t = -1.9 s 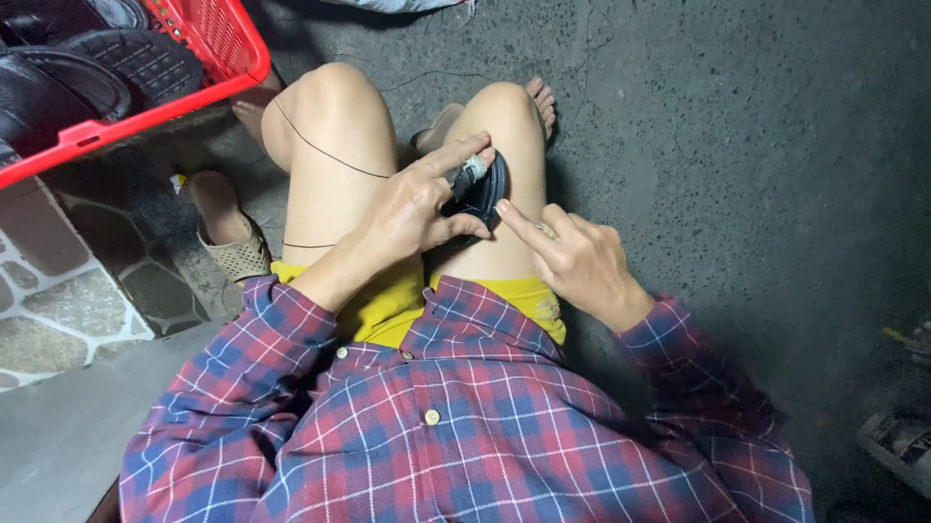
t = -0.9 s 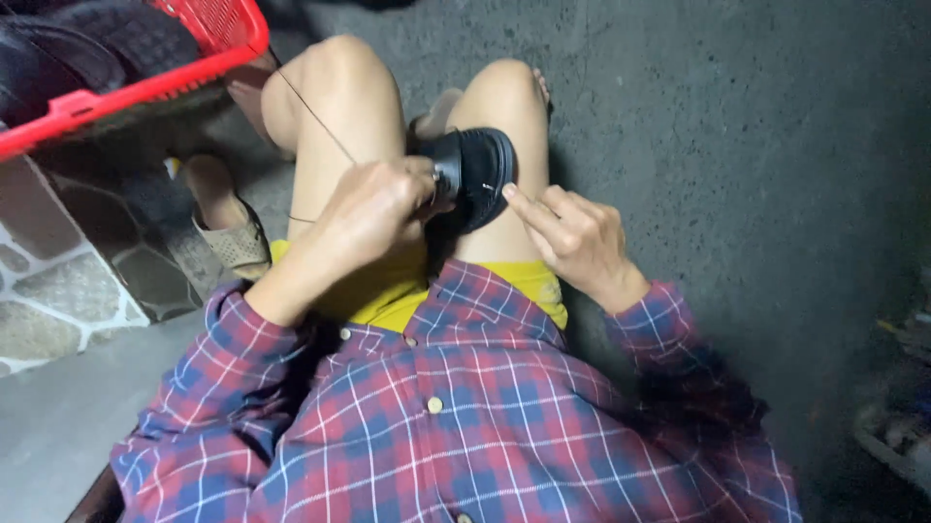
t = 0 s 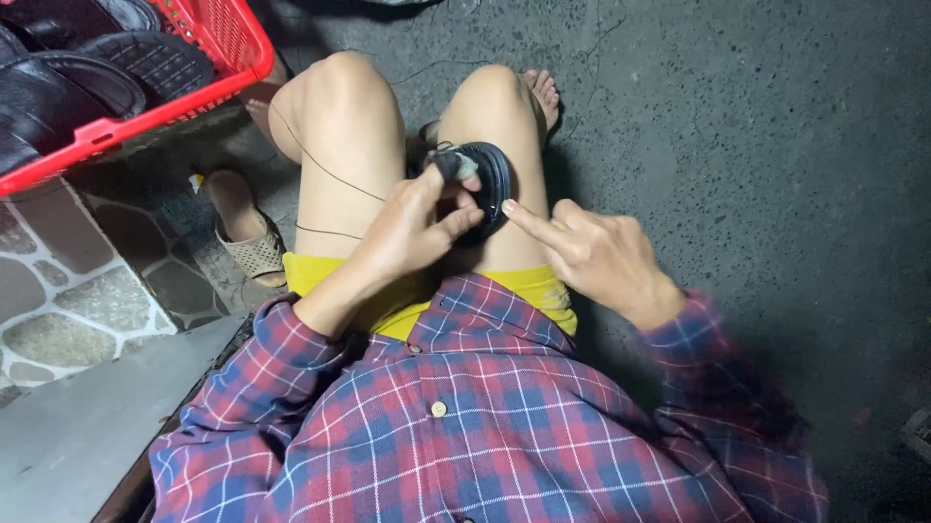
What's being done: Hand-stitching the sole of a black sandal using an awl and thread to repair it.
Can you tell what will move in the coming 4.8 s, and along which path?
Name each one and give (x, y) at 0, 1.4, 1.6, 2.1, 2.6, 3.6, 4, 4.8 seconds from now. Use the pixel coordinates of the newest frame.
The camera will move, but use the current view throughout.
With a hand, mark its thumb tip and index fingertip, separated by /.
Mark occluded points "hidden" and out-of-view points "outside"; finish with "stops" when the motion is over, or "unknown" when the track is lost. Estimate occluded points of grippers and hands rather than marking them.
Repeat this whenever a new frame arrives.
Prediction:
black sandal: (482, 180) (467, 172) (467, 176) (478, 177) (447, 205) (447, 205) (448, 209) (459, 210)
wooden-handled awl: (550, 224) (500, 236) (517, 234) (562, 230) (531, 214) (528, 239) (523, 234) (534, 226)
black thread: (335, 176) (344, 175) (341, 173) (350, 166) (316, 127) (352, 188) (279, 187) (306, 178)
left hand: (478, 215)/(473, 187) (476, 216)/(474, 217) (463, 216)/(462, 218) (454, 212)/(448, 219) (456, 64)/(452, 82) (224, 150)/(213, 150) (427, 184)/(394, 174) (484, 193)/(475, 160)
right hand: (555, 227)/(520, 211) (515, 248)/(499, 234) (649, 224)/(634, 197) (535, 224)/(545, 179) (490, 218)/(493, 224) (529, 249)/(500, 223) (525, 248)/(492, 224) (526, 238)/(491, 217)

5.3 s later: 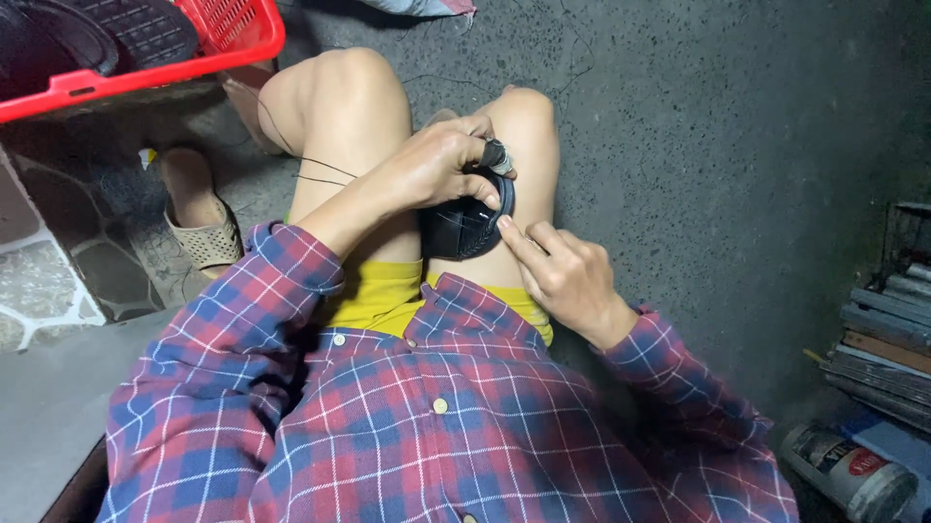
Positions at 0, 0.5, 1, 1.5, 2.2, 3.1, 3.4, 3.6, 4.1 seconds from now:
black sandal: (465, 221) (493, 239) (483, 215) (492, 203) (490, 211) (481, 206) stops
wooden-handled awl: (532, 240) (543, 264) (539, 255) (545, 258) (579, 269) (568, 283) (540, 297) (527, 270) hidden
black thread: (326, 167) (366, 181) (365, 197) stops
left hand: (501, 211)/(483, 178) (499, 240)/(470, 229) (470, 269)/(456, 265) (497, 240)/(496, 234) (502, 240)/(494, 215) (497, 272)/(493, 264) (501, 267)/(493, 268) (488, 253)/(485, 254) (476, 250)/(472, 254)
right hand: (521, 254)/(502, 234) (532, 274)/(519, 257) (532, 265)/(516, 247) (532, 265)/(516, 245) (590, 288)/(553, 257) (528, 274)/(536, 267) (503, 286)/(510, 286) (528, 276)/(523, 267) (648, 263)/(636, 244)

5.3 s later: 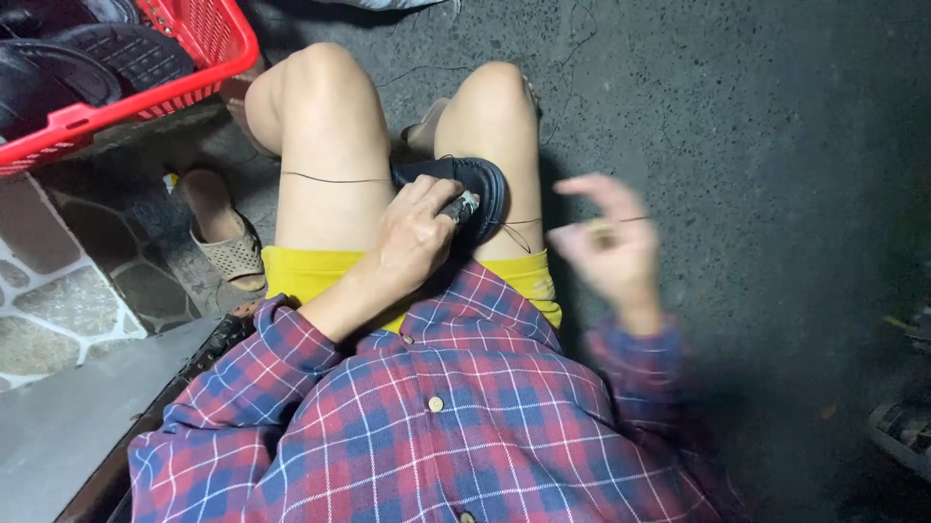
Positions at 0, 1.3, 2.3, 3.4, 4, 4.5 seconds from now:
black sandal: (474, 190) (452, 175) (466, 205) (462, 209) (474, 228) (458, 201)
wooden-handled awl: (602, 237) (580, 227) (538, 217) (525, 207) (524, 250) (519, 247)
black thread: (509, 228) (515, 225) (306, 163) (312, 164) (330, 181) (324, 202)
left hand: (448, 214)/(437, 224) (489, 251)/(488, 247) (473, 181)/(455, 162) (495, 185)/(464, 160) (483, 225)/(454, 215) (461, 253)/(465, 254)
right hand: (587, 216)/(579, 187) (549, 226)/(539, 217) (537, 222)/(505, 202) (517, 220)/(495, 204) (514, 255)/(500, 241) (510, 253)/(496, 239)

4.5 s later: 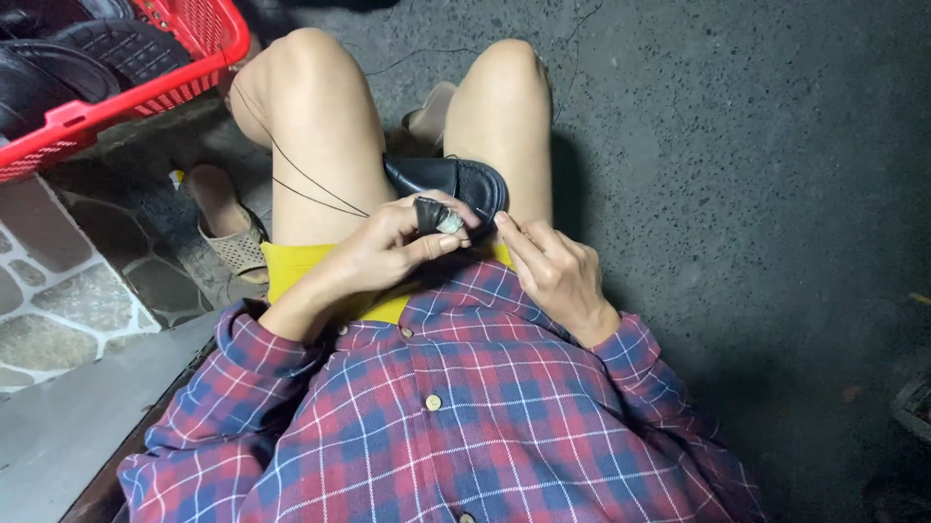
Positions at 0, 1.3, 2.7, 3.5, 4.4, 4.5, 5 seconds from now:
black sandal: (457, 187) (454, 190) (463, 184) (446, 200) (458, 211) (436, 202) (443, 222)
wooden-handled awl: (522, 232) (563, 259) (608, 235) (525, 215) (533, 231) (548, 231) (510, 222)
black thread: (320, 192) (339, 190) (512, 228) (321, 114) (312, 189) (320, 202) (363, 183)
left hand: (461, 240)/(465, 241) (444, 252)/(438, 250) (450, 216)/(450, 226) (463, 18)/(469, 29) (446, 240)/(456, 241) (474, 265)/(480, 263) (274, 154)/(290, 160)
right hand: (513, 240)/(498, 226) (528, 258)/(531, 244) (616, 221)/(600, 188) (489, 230)/(490, 232) (504, 254)/(500, 247) (514, 251)/(511, 242) (483, 217)/(498, 188)

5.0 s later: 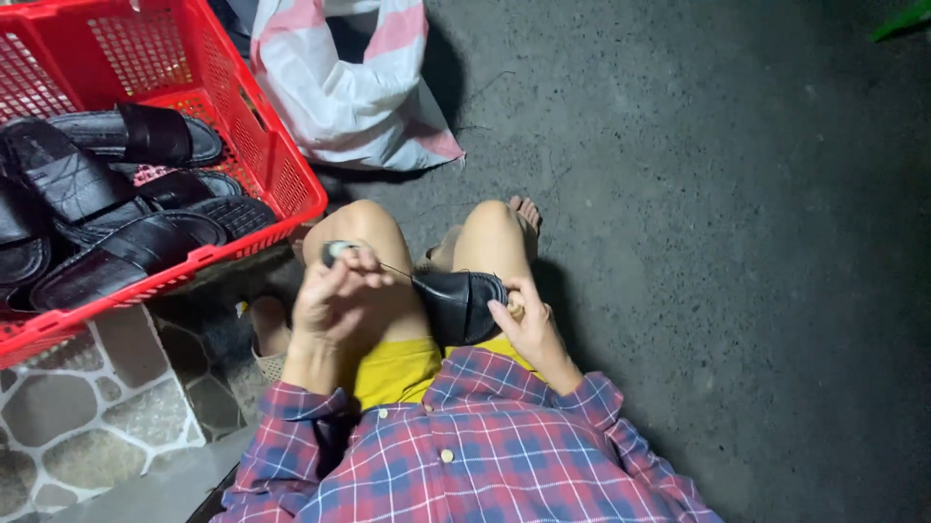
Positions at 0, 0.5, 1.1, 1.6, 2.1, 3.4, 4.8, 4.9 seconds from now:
wooden-handled awl: (515, 305) (536, 309) (528, 310) (540, 312) (534, 312) (526, 329) (558, 348) (548, 343)
black thread: (404, 276) (381, 280) (366, 276) (366, 279) (366, 277) (367, 294) (388, 305) (384, 309)
left hand: (346, 258)/(356, 261) (313, 263)/(287, 251) (479, 292)/(475, 269) (486, 290)/(476, 273) (497, 288)/(481, 269) (461, 339)/(446, 338) (455, 341)/(452, 331) (458, 340)/(453, 338)
right hand: (493, 302)/(503, 280) (533, 316)/(517, 288) (528, 318)/(499, 297) (539, 324)/(503, 298) (529, 322)/(499, 301) (519, 339)/(501, 321) (532, 354)/(530, 329) (522, 343)/(522, 330)

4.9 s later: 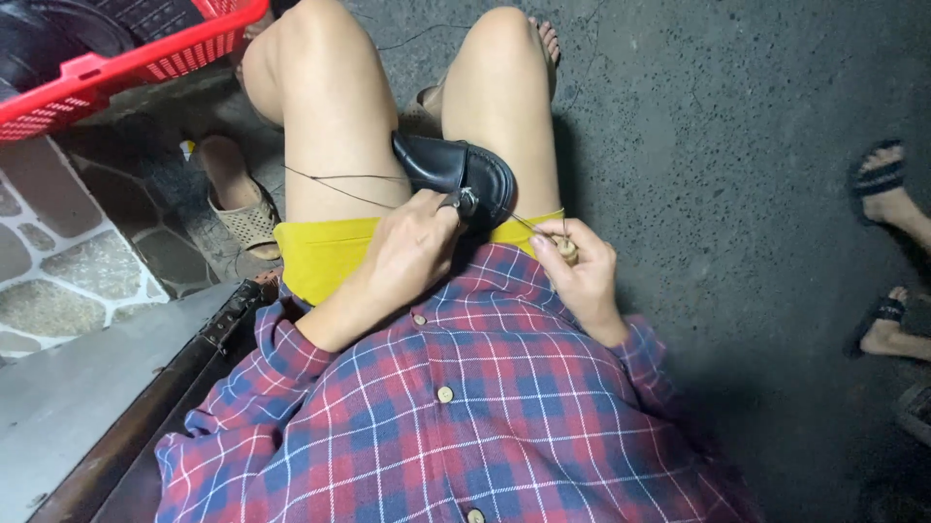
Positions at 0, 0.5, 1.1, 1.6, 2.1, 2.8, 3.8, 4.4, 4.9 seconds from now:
black sandal: (465, 173) (460, 171) (469, 179) (464, 173) (466, 181) (463, 177) (462, 174) (468, 172) (469, 198)
wooden-handled awl: (564, 247) (527, 270) (532, 253) (574, 229) (565, 259) (521, 240) (521, 239) (812, 226) (547, 215)
black thread: (356, 185) (351, 198) (346, 196) (509, 209) (521, 224) (331, 234) (320, 244) (518, 224) (499, 206)
left hand: (451, 233)/(446, 230) (490, 233)/(482, 237) (467, 204)/(468, 194) (450, 217)/(435, 226) (444, 223)/(425, 227) (476, 226)/(475, 232) (467, 210)/(464, 216) (469, 209)/(460, 214) (448, 162)/(458, 145)
right hand: (532, 243)/(533, 228) (499, 265)/(496, 253) (498, 248)/(497, 246) (559, 219)/(548, 239) (534, 256)/(526, 241) (526, 249)/(511, 233) (521, 248)/(510, 244) (822, 206)/(810, 181) (510, 218)/(510, 212)

